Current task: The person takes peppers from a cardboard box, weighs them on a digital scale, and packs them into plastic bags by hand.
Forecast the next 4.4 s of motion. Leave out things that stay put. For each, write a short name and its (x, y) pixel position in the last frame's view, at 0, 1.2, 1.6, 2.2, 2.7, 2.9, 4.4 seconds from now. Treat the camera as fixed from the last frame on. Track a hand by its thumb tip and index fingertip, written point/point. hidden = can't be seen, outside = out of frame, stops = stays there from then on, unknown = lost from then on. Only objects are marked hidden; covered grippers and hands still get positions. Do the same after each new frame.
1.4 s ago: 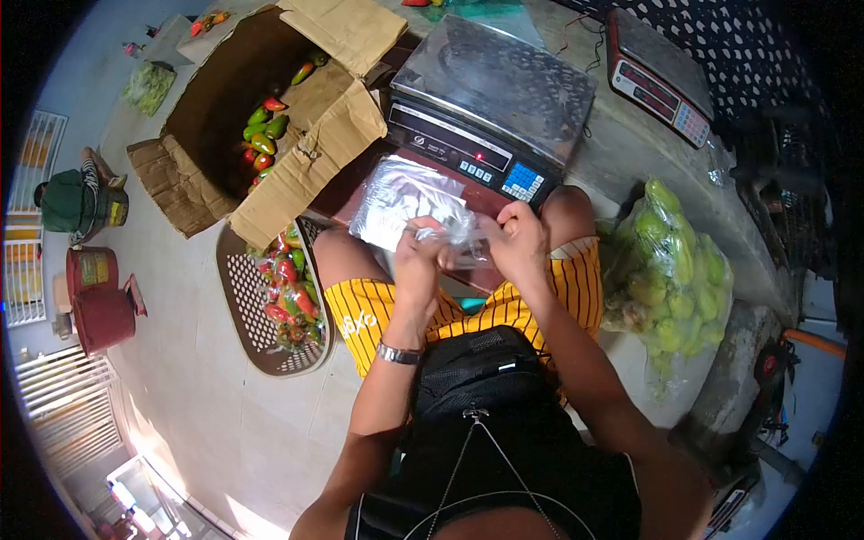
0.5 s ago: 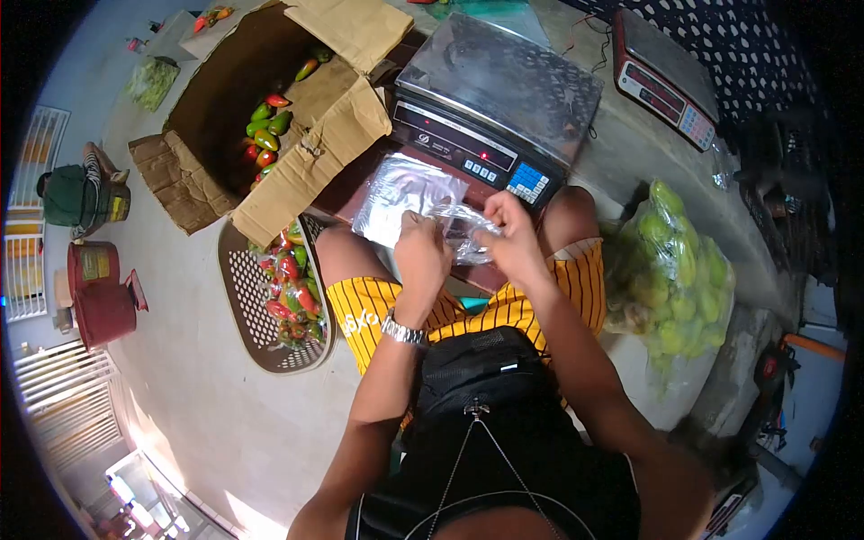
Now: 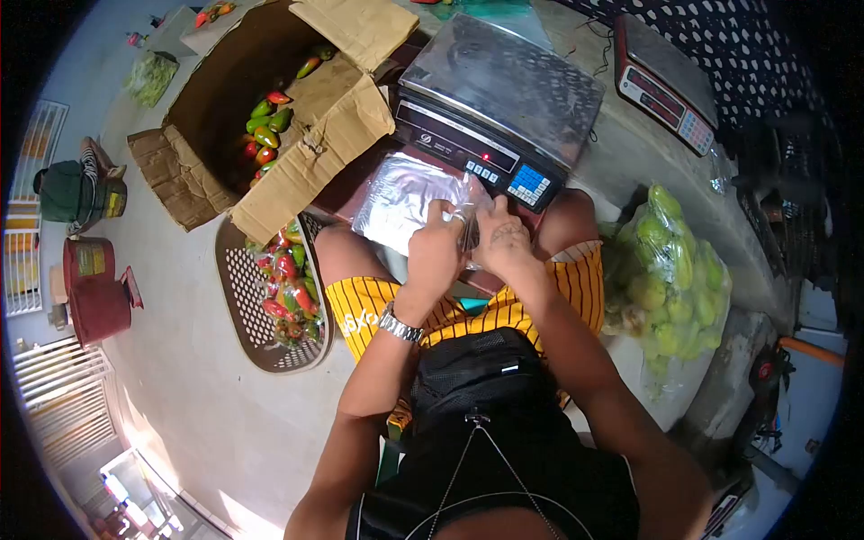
clear plastic bag: (467, 220) (397, 220) (356, 213) (377, 216) (405, 214) (408, 214) (399, 224)
green pepper with orange patch: hidden hidden hidden hidden (303, 55) (492, 48) (509, 56)
yellow-orange pepper: hidden hidden hidden hidden (299, 72) (478, 60) (500, 96)
left hand: (463, 241)/(461, 223) (392, 228)/(394, 209) (393, 226)/(393, 218) (395, 225)/(393, 218) (395, 232)/(402, 215) (398, 234)/(406, 219) (391, 231)/(397, 217)
right hand: (480, 247)/(484, 207) (266, 140)/(256, 112) (273, 145)/(239, 127) (288, 154)/(260, 141) (309, 86)/(298, 47) (474, 71)/(481, 39) (311, 126)/(302, 120)

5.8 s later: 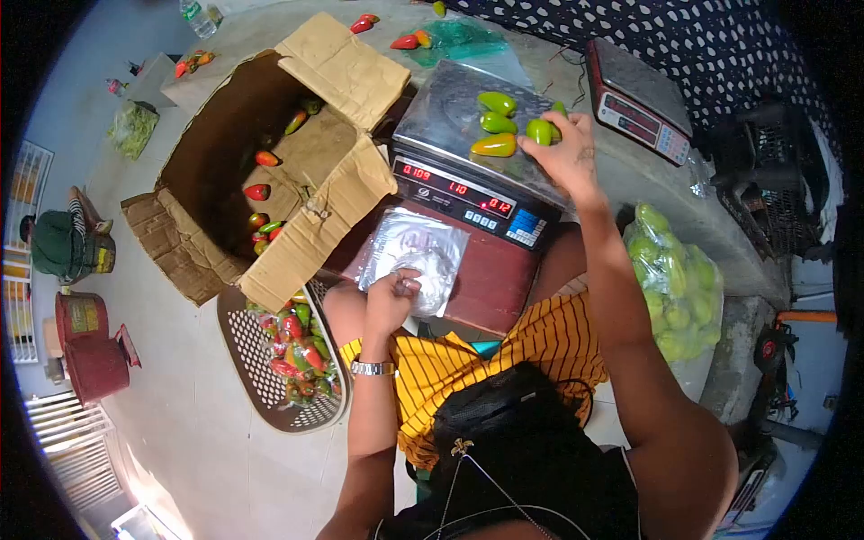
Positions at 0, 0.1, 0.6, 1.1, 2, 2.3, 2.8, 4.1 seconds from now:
clear plastic bag: (423, 281) (422, 279) (419, 276) (419, 278) (413, 293) (410, 299) (420, 287) (421, 278)
bright green pepper: (540, 131) (541, 141) (528, 149) stops
green pepper: (558, 112) (554, 118) (538, 138) stops
left hand: (408, 291)/(415, 276) (409, 291)/(415, 277) (407, 290)/(413, 277) (410, 290)/(413, 276) (410, 279)/(403, 262) (407, 288)/(410, 274) stops
right hand: (522, 144)/(541, 118) (529, 156)/(544, 128) (519, 167)/(529, 128) (529, 161)/(551, 114) (261, 262)/(254, 246) (271, 239)/(267, 234) (295, 199)/(300, 191) (369, 128)/(373, 98)

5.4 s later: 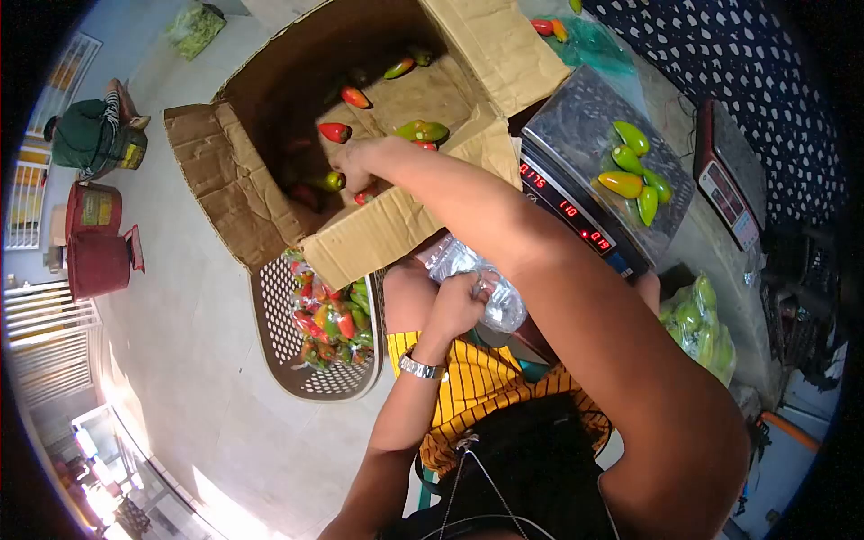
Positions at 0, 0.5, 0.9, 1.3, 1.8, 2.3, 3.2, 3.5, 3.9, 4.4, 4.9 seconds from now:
open cardboard box: (362, 115) (362, 115) (366, 141) (366, 131) (368, 131) (371, 109) stops
green pepper with orange patch: (630, 138) (630, 138) (630, 138) (630, 138) (630, 138) (630, 138) (630, 138) (630, 138) (630, 138) (683, 129) (578, 372)
orange pepper: hidden hidden hidden hidden hidden (377, 121) (595, 161) stops
red and yellow-green pepper: hidden hidden hidden hidden hidden hidden (639, 128) (587, 125) (600, 126) stops
right hand: (353, 200)/(353, 179) (323, 171)/(321, 146) (322, 201)/(312, 182) (309, 195)/(308, 188) (324, 199)/(323, 196) (385, 143)/(384, 101) (619, 106)/(626, 120) (592, 136)/(585, 118) (605, 121)/(604, 107) (685, 122)/(671, 120) (571, 370)/(565, 366)

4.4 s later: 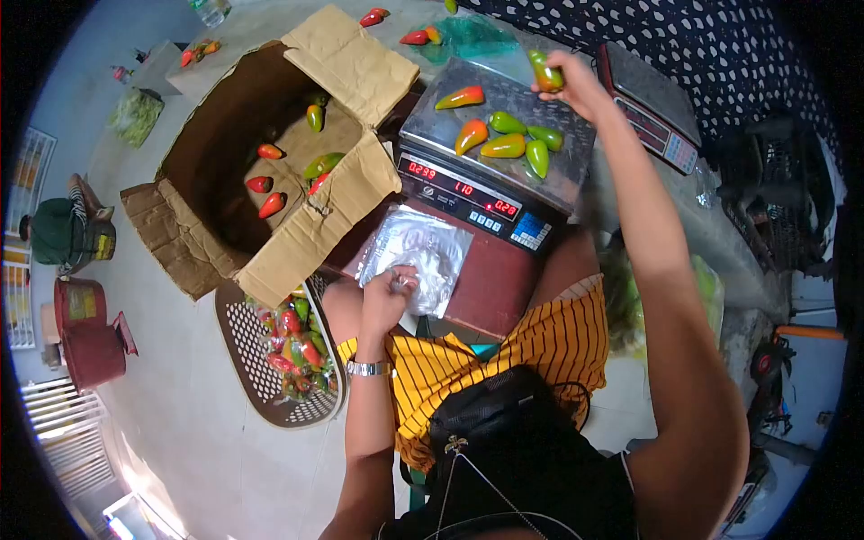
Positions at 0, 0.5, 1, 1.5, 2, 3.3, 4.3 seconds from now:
green pepper with orange patch: (545, 73) (519, 337) (590, 203) (577, 183) (521, 104) stops
right hand: (542, 65)/(532, 70) (508, 336)/(504, 335) (575, 182)/(578, 181) (568, 194)/(572, 162) (531, 116)/(518, 91) (441, 280)/(459, 243) (470, 131)/(460, 123)

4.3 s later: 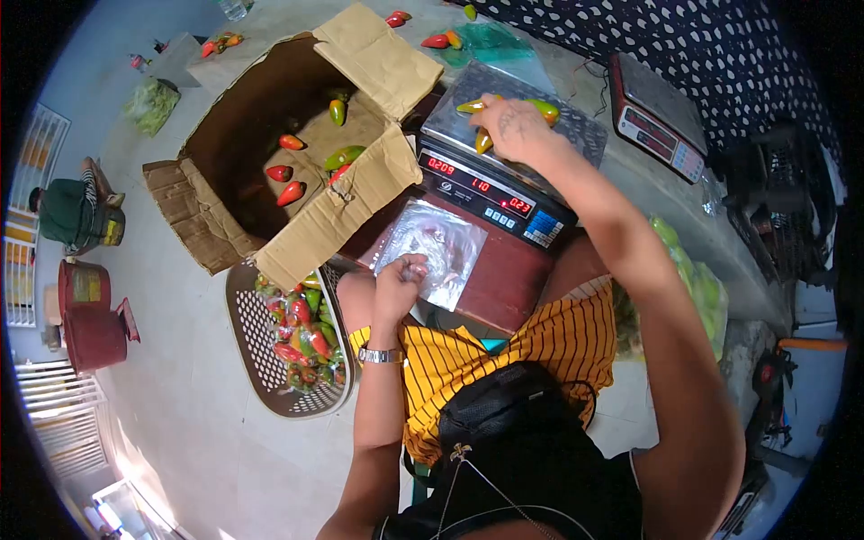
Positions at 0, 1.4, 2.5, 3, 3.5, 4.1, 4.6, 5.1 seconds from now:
orange pepper: (483, 139) (314, 181) stops
right hand: (491, 129)/(481, 120) (370, 142)/(372, 123) (336, 147)/(357, 137) (329, 156)/(329, 146) (259, 210)/(252, 191) (264, 215)/(257, 197) (282, 186)/(292, 178) (328, 104)/(325, 100)

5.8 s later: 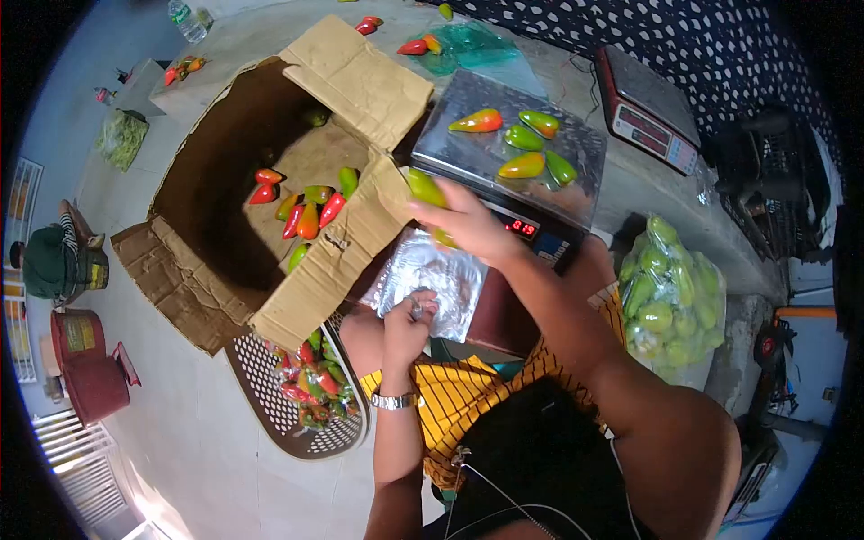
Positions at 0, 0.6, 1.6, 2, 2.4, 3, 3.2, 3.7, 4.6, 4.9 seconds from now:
green pepper with orange patch: (539, 123) (539, 123) (539, 123) (539, 123) (539, 123) (539, 123) (539, 123) (539, 123) (539, 109) (646, 119)
red and yellow-green pepper: (477, 121) (477, 121) (477, 121) (477, 121) (477, 121) (479, 132) (472, 136) (508, 62) (532, 83) (656, 98)
yellow-green pepper with orange blush: (425, 189) (510, 278) (489, 152) stops
olive-green pepper: (443, 235) (534, 287) (593, 122) (573, 149) (566, 152) stops
right hand: (409, 208)/(411, 204) (513, 295)/(520, 267) (574, 99)/(569, 99) (565, 146)/(566, 134) (554, 133)/(566, 125) (481, 115)/(486, 106) (477, 138)/(481, 125) (498, 77)/(507, 69) (525, 99)/(542, 82) (663, 82)/(640, 86)

